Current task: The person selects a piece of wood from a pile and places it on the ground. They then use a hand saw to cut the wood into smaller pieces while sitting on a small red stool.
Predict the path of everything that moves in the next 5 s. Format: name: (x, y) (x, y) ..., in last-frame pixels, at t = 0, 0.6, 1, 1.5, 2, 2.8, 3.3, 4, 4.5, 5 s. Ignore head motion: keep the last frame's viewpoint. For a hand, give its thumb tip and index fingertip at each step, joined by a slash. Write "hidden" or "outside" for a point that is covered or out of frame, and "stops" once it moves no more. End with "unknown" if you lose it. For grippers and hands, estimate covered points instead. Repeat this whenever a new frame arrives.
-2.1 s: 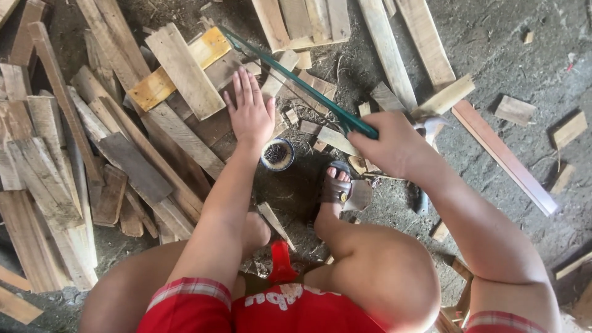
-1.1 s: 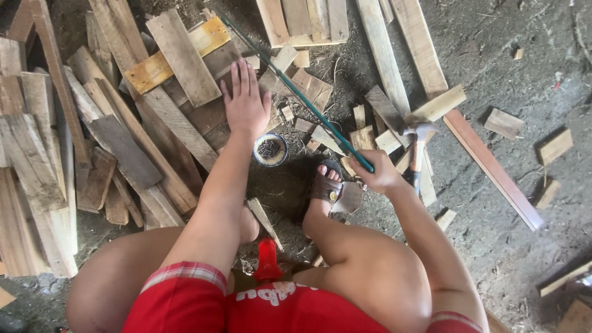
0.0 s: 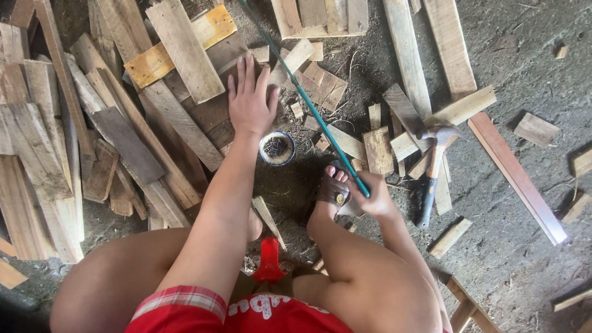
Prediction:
teal hacksaw: (303, 96) (308, 92) (321, 95) (296, 77) (295, 78) (316, 89) (321, 92) (310, 101) (315, 110) (311, 112)
short pale wood strip: (286, 68) (288, 65) (285, 65) (286, 65) (286, 67) (284, 66) (283, 68) (284, 67) (270, 68) (282, 79)
left hand: (277, 86)/(268, 68) (278, 86)/(269, 73) (277, 86)/(267, 73) (277, 87)/(267, 78) (278, 87)/(267, 79) (278, 88)/(269, 77) (278, 86)/(269, 79) (269, 81)/(264, 85) (270, 98)/(268, 94) (274, 99)/(272, 95)
right hand: (350, 181)/(353, 191) (342, 181)/(342, 184) (361, 176)/(362, 184) (333, 142)/(340, 152) (335, 142)/(346, 153) (376, 171)/(384, 184) (376, 163)/(390, 179) (367, 184)/(373, 193) (362, 199)/(366, 205) (357, 198)/(361, 205)

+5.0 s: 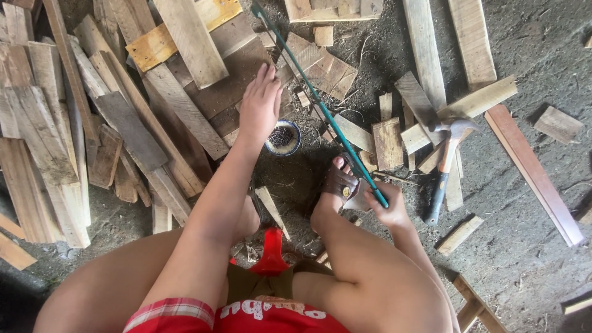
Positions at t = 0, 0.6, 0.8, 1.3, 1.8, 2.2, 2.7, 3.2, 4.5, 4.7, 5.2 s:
teal hacksaw: (319, 104) (330, 102) (324, 99) (319, 98) (325, 110) (324, 112) (318, 117) (332, 128) (320, 104) (315, 88) (313, 89)
left hand: (282, 89)/(279, 85) (286, 82)/(268, 55) (285, 83)/(268, 56) (286, 82)/(268, 56) (287, 81)/(267, 55) (288, 80)/(269, 54) (288, 80)/(269, 54) (288, 82)/(270, 56) stops
right hand: (365, 194)/(369, 201) (369, 180)/(372, 188) (358, 176)/(361, 183) (351, 172)/(352, 176) (359, 182)/(359, 189) (357, 183)/(359, 191) (357, 184)/(358, 193) (366, 198)/(371, 207) (356, 183)/(360, 192) (345, 167)/(347, 175) (346, 160)/(352, 170)

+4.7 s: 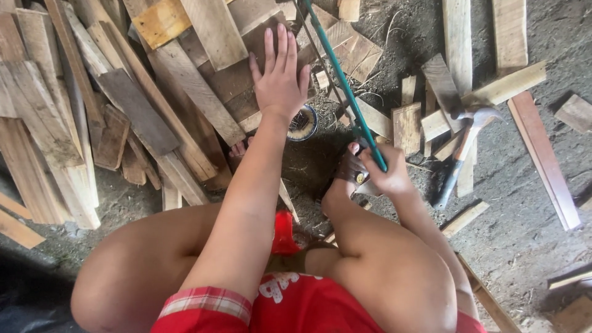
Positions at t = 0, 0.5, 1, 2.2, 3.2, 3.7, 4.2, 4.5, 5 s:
teal hacksaw: (338, 74) (335, 75) (346, 96) (375, 79) (358, 88) (353, 89) (355, 89) (354, 88) (350, 92)
short pale wood strip: (316, 47) (318, 56) (315, 45) (293, 82) (300, 83) (307, 80) stops
left hand: (308, 68)/(291, 37) (309, 67)/(292, 38) (307, 66)/(291, 35) (302, 76)/(313, 72) (313, 81)/(314, 84) (310, 85)/(316, 83) (308, 91)/(316, 85) (309, 96)/(317, 82) (314, 92)/(314, 81)
right hand: (365, 159)/(366, 168) (366, 153)/(372, 163) (378, 177)/(381, 186) (373, 158)/(372, 168) (367, 162)/(367, 172) stops

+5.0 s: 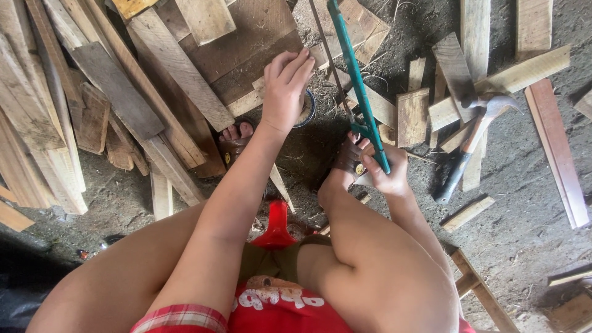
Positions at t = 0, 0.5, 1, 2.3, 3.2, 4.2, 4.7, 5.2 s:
teal hacksaw: (352, 74) (356, 73) (362, 68) (347, 60) (341, 59) (345, 82) (349, 74) (348, 76)
short pale wood strip: (307, 63) (309, 59) (303, 52) (296, 47) (297, 50) (299, 45) stops
left hand: (313, 74)/(313, 62) (308, 70)/(314, 64) (305, 49)/(307, 47) (301, 28)/outside (299, 28)/outside (298, 22)/outside (299, 23)/outside (300, 22)/outside
right hand: (365, 155)/(365, 165) (365, 153)/(366, 165) (366, 151)/(367, 164) (354, 139)/(357, 152) (352, 137)/(354, 148) (364, 177)/(366, 185) (362, 165)/(363, 174) (363, 165)/(364, 174)

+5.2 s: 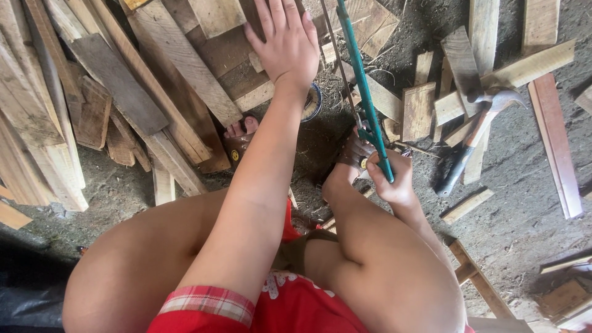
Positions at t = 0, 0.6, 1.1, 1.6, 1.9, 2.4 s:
teal hacksaw: (356, 72) (355, 77) (351, 73) (344, 28) (341, 24) (335, 28)
short pale wood strip: (305, 35) (305, 39) (306, 44) (303, 44) (307, 45) (316, 46)
left hand: (307, 15)/outside (306, 19)/outside (303, 20)/outside (299, 19)/outside (303, 20)/outside (320, 36)/outside
right hand: (370, 162)/(370, 172) (369, 166)/(370, 176) (365, 166)/(366, 177) (347, 121)/(348, 127) (342, 120)/(344, 128) (350, 121)/(352, 129)

